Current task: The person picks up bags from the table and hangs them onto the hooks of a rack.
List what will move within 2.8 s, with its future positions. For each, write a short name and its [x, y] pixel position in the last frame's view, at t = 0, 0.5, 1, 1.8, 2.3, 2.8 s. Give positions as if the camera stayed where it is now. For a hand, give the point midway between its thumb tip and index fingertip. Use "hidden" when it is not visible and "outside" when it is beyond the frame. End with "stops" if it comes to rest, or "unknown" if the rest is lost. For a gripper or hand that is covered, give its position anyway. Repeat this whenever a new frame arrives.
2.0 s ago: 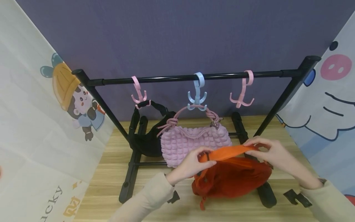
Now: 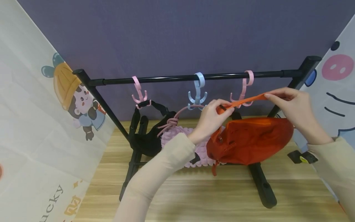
orange bag with strap: [250, 139] [251, 138] [249, 138] [247, 141] [245, 139] [243, 132]
right hand: [271, 95] [269, 90] [265, 92] [263, 96] [261, 98] [260, 99]

